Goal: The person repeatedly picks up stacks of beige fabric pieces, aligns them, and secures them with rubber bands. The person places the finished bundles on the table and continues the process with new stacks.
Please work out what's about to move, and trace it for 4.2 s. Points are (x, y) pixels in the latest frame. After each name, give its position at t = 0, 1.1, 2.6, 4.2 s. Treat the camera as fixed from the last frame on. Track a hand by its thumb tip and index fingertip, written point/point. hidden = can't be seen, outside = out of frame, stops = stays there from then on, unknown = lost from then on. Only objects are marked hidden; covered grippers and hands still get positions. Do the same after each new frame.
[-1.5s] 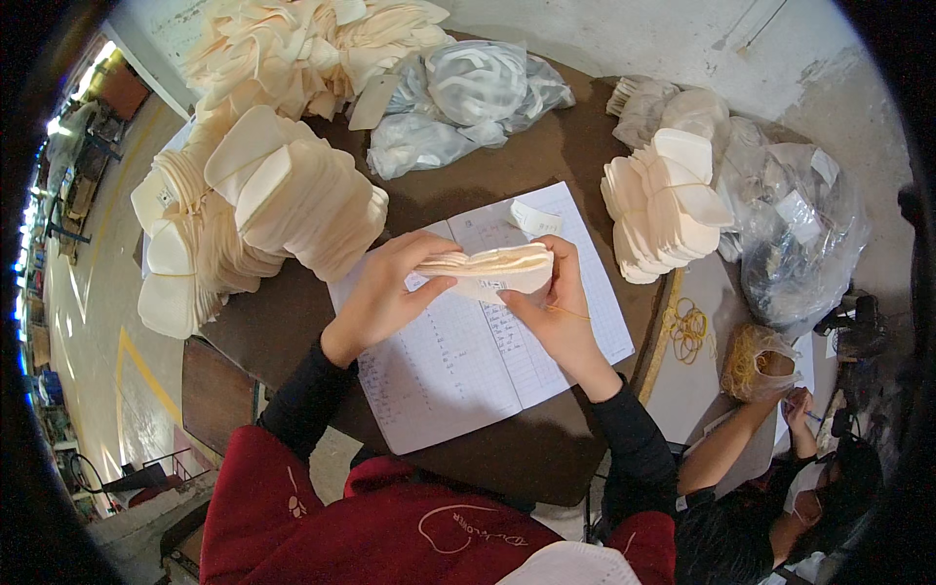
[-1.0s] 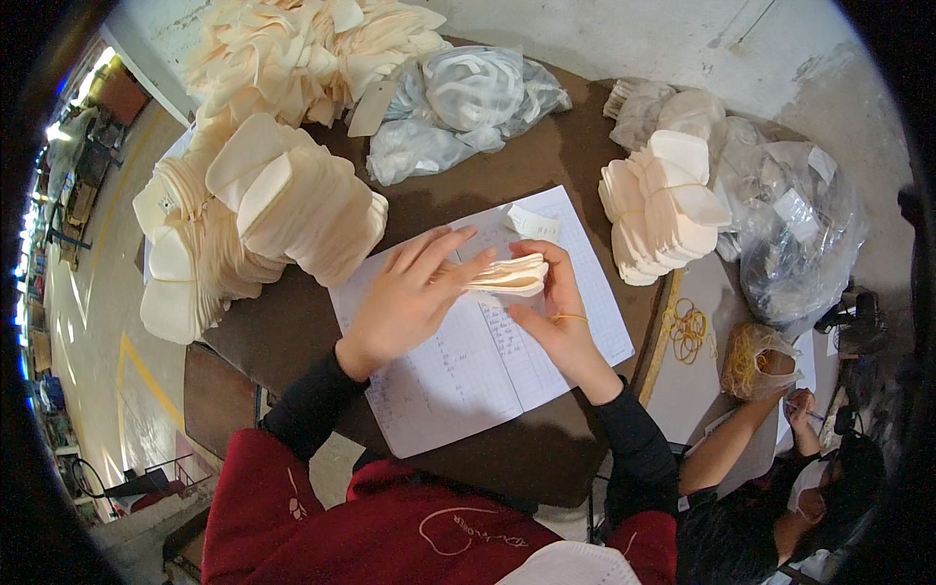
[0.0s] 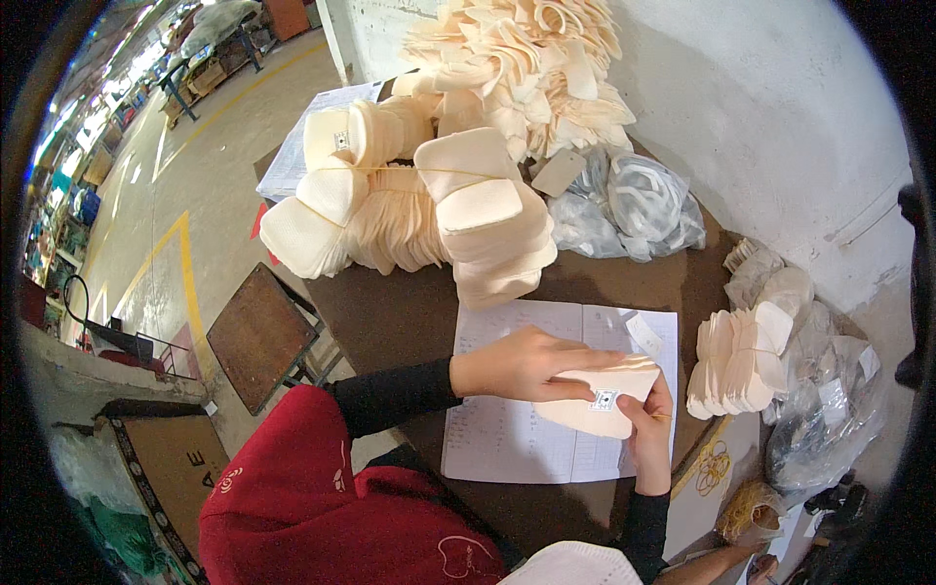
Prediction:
thin stack of beige fabric pieces: (600, 398) (570, 394) stops
thick stack of beige fabric pieces: (480, 197) (480, 192) (594, 213) (609, 276)
thick stack of beige fabric pieces: (500, 266) (489, 273) (531, 231) (515, 205)
left hand: (581, 391)/(618, 355) (445, 192)/(451, 169) (542, 261)/(533, 209) (555, 268)/(560, 212)
right hand: (619, 393)/(629, 361) (497, 292)/(476, 224) (614, 260)/(640, 231) (656, 313)/(644, 254)

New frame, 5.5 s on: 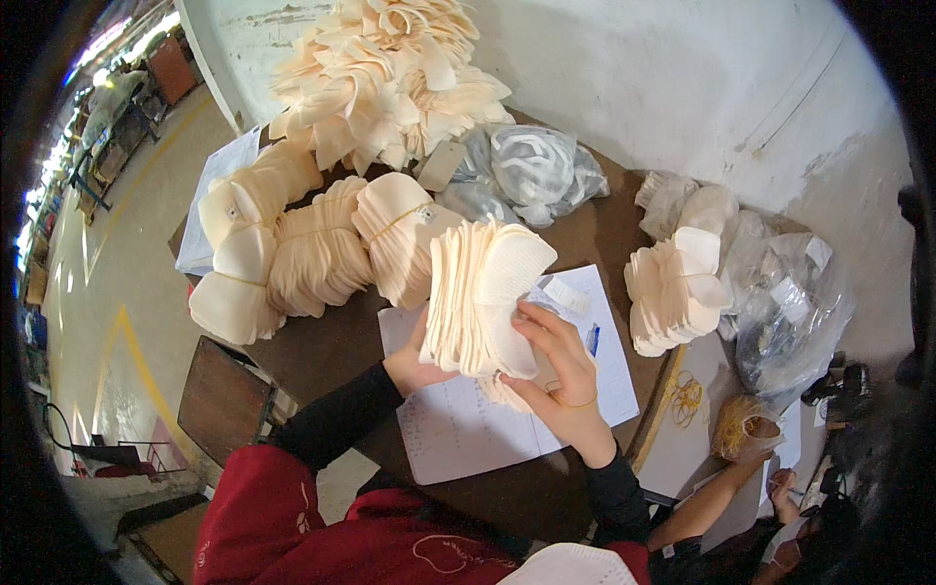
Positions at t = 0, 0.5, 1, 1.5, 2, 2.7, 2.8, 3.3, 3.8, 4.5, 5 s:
thick stack of beige fabric pieces: (480, 297) (465, 304) (481, 302) (490, 356) (543, 310) (507, 315) (511, 313) (425, 354) (423, 386) (411, 379) (386, 363)
single beige fabric piece with label: (518, 292) (576, 348) (521, 373) (486, 384) (535, 319) hidden hidden hidden hidden hidden hidden
left hand: (457, 297)/(492, 291) (458, 303)/(505, 304) (463, 329)/(503, 317) (458, 369)/(489, 340) (472, 336)/(498, 311) (465, 380)/(486, 319) (471, 390)/(484, 319) (413, 405)/(418, 309) (412, 423)/(428, 344) (400, 422)/(418, 348) (355, 364)/(368, 300)
right hand: (508, 375)/(518, 320) (648, 351)/(637, 313) (580, 358)/(580, 329) (545, 368)/(575, 295) (569, 364)/(615, 299) (468, 387)/(562, 308) (468, 386)/(561, 309) (449, 428)/(523, 314) (430, 433)/(461, 337) (401, 425)/(423, 361) (396, 406)/(420, 349)

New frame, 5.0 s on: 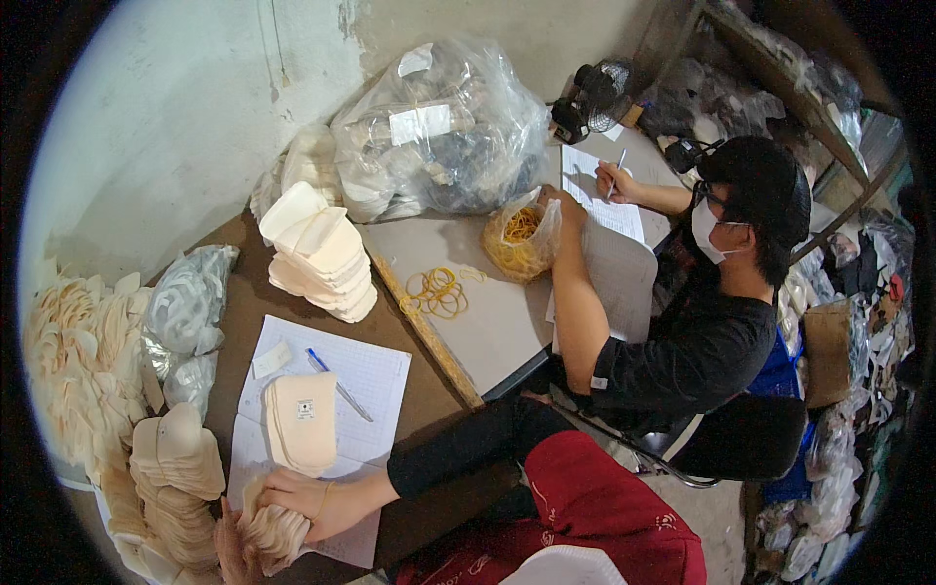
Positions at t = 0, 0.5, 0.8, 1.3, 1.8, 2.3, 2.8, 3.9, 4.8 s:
thick stack of beige fabric pieces: (272, 526) (274, 528) (278, 527) (273, 526) (258, 511) (194, 481) (255, 421) (262, 435) (263, 430)
left hand: (269, 546)/(227, 504) (270, 549)/(242, 512) (275, 536)/(241, 504) (268, 527)/(226, 496) (283, 531)/(227, 494) (216, 509)/(214, 477) (248, 425)/(267, 392) (284, 439)/(284, 407) (254, 430)/(273, 408)
right hand: (307, 542)/(259, 502) (307, 548)/(248, 487) (321, 549)/(246, 487) (313, 548)/(242, 486) (294, 547)/(234, 478) (260, 428)/(240, 401) (265, 424)/(254, 394) (275, 439)/(254, 420) (281, 446)/(260, 422)

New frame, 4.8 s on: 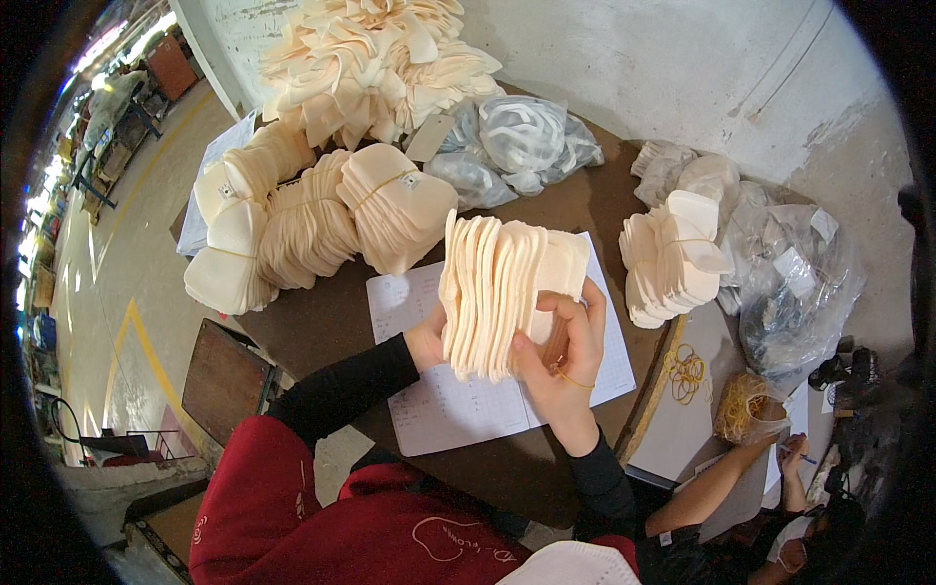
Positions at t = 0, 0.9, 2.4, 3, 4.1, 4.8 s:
thick stack of beige fabric pieces: (502, 295) (514, 302) (517, 302) (515, 302) (525, 294) (531, 304)
left hand: (481, 278)/(508, 283) (490, 294)/(518, 289) (492, 290)/(524, 280) (494, 300)/(526, 286) (479, 282)/(528, 286) (493, 294)/(524, 290)
right hand: (521, 334)/(538, 303) (549, 330)/(531, 308) (503, 346)/(526, 309) (505, 343)/(523, 306) (523, 338)/(507, 314) (545, 318)/(558, 295)

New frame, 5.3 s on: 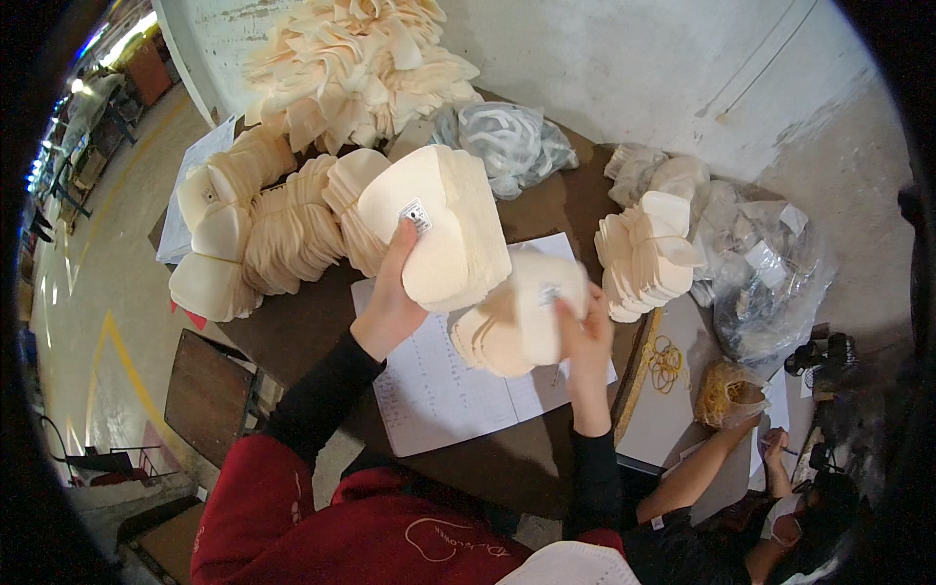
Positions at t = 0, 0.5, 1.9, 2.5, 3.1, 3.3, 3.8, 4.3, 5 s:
thick stack of beige fabric pieces: (439, 227) (510, 273) (535, 290) (547, 347) (511, 348) (502, 442) (479, 289) (499, 268) (508, 325)
single beige fabric piece with label: (550, 304) hidden hidden hidden hidden (508, 313) stops
yellow rubber band: hidden hidden hidden hidden (592, 413) (562, 375) (497, 297) (513, 308) (531, 321)
left hand: (404, 220)/(447, 212) (474, 287)/(482, 259) (532, 311)/(529, 260) (510, 362)/(536, 356) (490, 349)/(517, 324) (498, 426)/(528, 396) (458, 290)/(490, 264) (482, 313)/(491, 252) (489, 351)/(520, 342)
right hand: (564, 301)/(578, 281) (484, 341)/(512, 301) (579, 304)/(593, 282) (556, 303)/(582, 269) (601, 414)/(607, 309) (497, 468)/(427, 406) (753, 440)/(731, 333) (484, 315)/(561, 238) (532, 310)/(539, 288)

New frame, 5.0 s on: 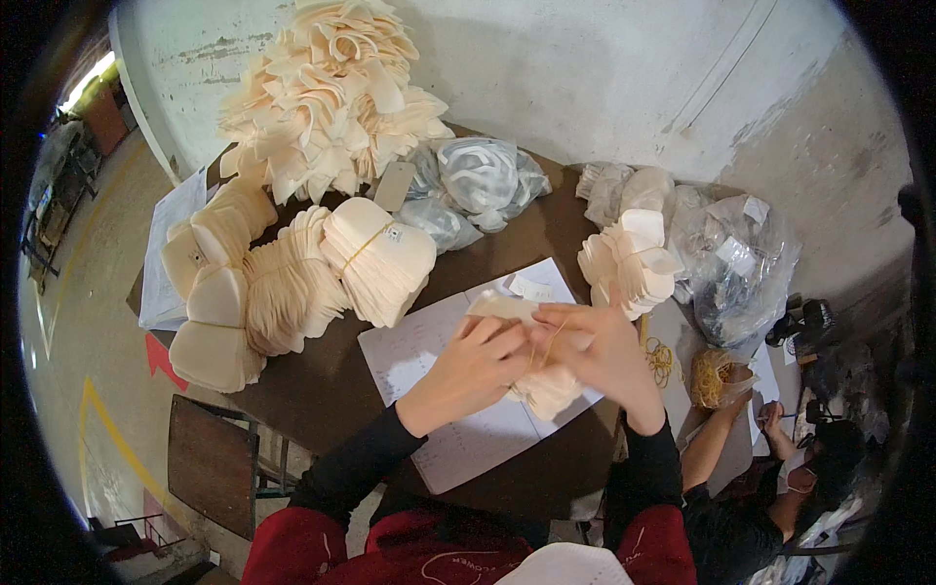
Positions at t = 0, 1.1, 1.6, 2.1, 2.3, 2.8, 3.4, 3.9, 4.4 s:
thick stack of beige fabric pieces: (524, 348) (520, 304) (657, 239) (641, 233) (655, 234) stops
thick stack of beige fabric pieces: (377, 259) (377, 259) (377, 259) (377, 259) (377, 259) (405, 235) (456, 245) (446, 259) (441, 254)
yellow rubber band: (547, 342) (522, 285) hidden hidden hidden hidden hidden hidden hidden
yellow rubber band: (364, 246) (364, 246) (364, 246) (364, 246) (364, 246) (399, 223) (487, 298) (465, 271) (442, 319)
left hand: (508, 375)/(538, 362) (488, 299)/(499, 280) (481, 292)/(499, 285) (475, 288)/(490, 282) (472, 288)/(485, 281) (475, 297)/(471, 287) (470, 299)/(386, 210) (422, 273)/(441, 253) (395, 255)/(431, 235)
right hand: (548, 332)/(549, 310) (541, 327)/(577, 264) (697, 234)/(685, 230) (646, 231)/(656, 193) (433, 283)/(439, 207) (422, 233)/(437, 193) (538, 261)/(520, 250) (501, 309)/(500, 270) (498, 348)/(488, 337)

